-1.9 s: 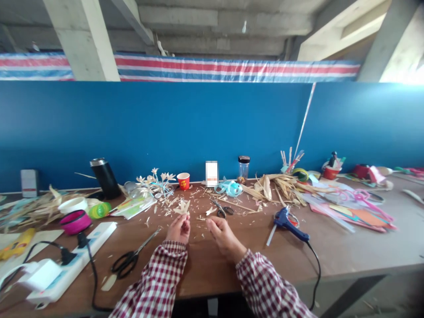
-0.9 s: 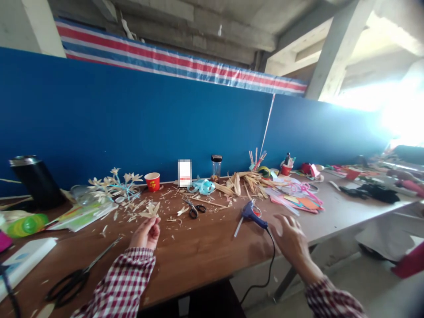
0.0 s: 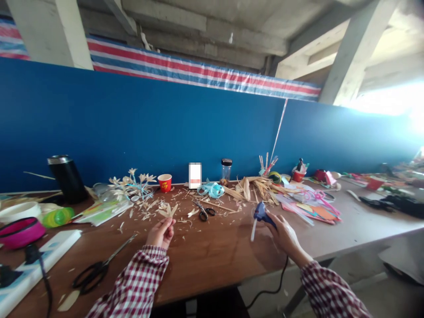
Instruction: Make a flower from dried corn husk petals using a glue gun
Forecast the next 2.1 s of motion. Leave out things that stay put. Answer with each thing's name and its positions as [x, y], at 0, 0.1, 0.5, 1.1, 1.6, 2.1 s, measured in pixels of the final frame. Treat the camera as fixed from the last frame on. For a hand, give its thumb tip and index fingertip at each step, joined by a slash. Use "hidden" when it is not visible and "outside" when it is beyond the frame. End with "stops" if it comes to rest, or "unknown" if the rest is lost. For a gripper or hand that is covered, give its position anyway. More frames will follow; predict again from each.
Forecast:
blue hot glue gun: [261, 214] [261, 213] [274, 205] [252, 208] [231, 208] [261, 221]
right hand: [269, 222]/[266, 213] [269, 221]/[266, 212] [278, 211]/[276, 211] [256, 214]/[249, 217] [236, 215]/[228, 217] [263, 233]/[262, 245]

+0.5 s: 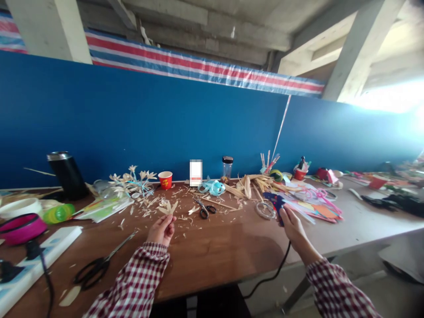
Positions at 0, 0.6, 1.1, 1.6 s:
blue hot glue gun: [276, 203] [254, 206] [233, 206] [264, 220]
right hand: [279, 209]/[277, 209] [258, 212]/[251, 215] [237, 213]/[230, 215] [265, 232]/[263, 244]

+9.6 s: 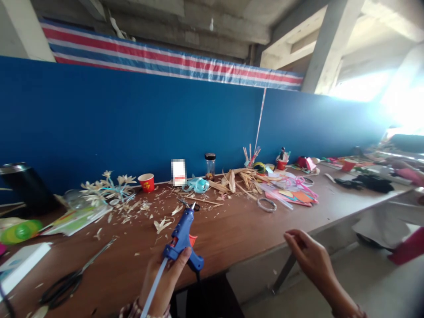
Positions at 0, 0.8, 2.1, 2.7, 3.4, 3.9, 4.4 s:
blue hot glue gun: hidden [210, 220] [245, 214] [232, 226] [191, 213] [183, 220] [182, 222]
corn husk flower: [161, 226] [161, 226] [161, 226] [161, 225] [161, 214] stops
right hand: [286, 238]/[285, 238] [213, 242]/[207, 232] [245, 235]/[239, 231] [230, 246]/[225, 241] [190, 223]/[186, 222] [184, 227]/[181, 237] [183, 230]/[181, 242]

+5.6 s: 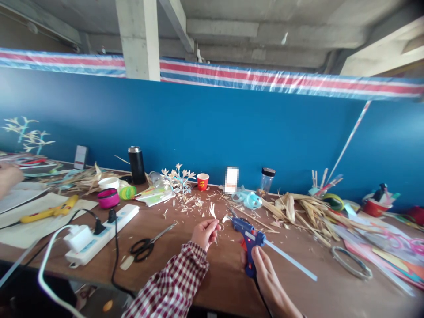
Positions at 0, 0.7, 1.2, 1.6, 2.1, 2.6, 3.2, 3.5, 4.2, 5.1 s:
blue hot glue gun: [250, 237] [245, 235] [245, 234] [239, 233] stops
right hand: [254, 249]/[243, 253] [249, 243]/[239, 248] [250, 243]/[240, 250] [243, 240]/[235, 250] [242, 238]/[232, 243] [241, 236]/[233, 244] [242, 237]/[233, 245] stops

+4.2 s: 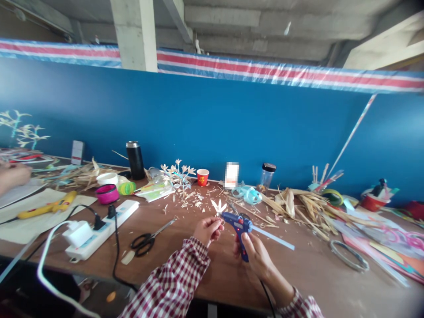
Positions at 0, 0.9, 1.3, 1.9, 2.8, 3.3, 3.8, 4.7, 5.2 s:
blue hot glue gun: [240, 225] [239, 226] [239, 226] [244, 225] [347, 251] [355, 259] stops
corn husk flower: [219, 208] [218, 208] [218, 207] [218, 207] [217, 207] [213, 205] [219, 193] [224, 202] [229, 203]
left hand: [223, 220]/[222, 222] [223, 220]/[222, 222] [223, 219]/[221, 222] [222, 219]/[221, 220] [221, 222]/[220, 220] [218, 217]/[216, 215] [221, 203]/[219, 204] [224, 210]/[223, 213] [226, 211]/[225, 214]
right hand: [243, 232]/[235, 243] [243, 232]/[235, 243] [243, 232]/[236, 244] [247, 235]/[244, 231] [354, 261]/[360, 257] [259, 220]/[255, 217] [234, 210]/[233, 213] [228, 210]/[225, 210] [228, 206]/[228, 212]

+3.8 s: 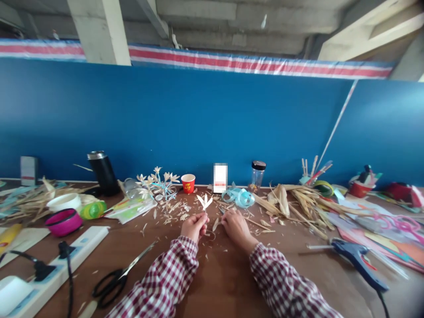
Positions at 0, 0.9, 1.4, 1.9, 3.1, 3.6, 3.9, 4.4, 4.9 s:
corn husk flower: [205, 202] [212, 211] [218, 212] [221, 206] [213, 215] stops
single corn husk petal: [215, 224] hidden hidden [215, 219] [205, 220] [204, 221] [205, 221] [204, 221] [207, 218]
left hand: [207, 214]/[206, 215] [213, 222]/[211, 225] [215, 223]/[214, 226] [201, 221]/[198, 215] [209, 221]/[205, 224] stops
right hand: [224, 218]/[223, 222] [216, 222]/[213, 222] [215, 218]/[216, 224] [219, 213]/[220, 219] [213, 222]/[216, 228] stops

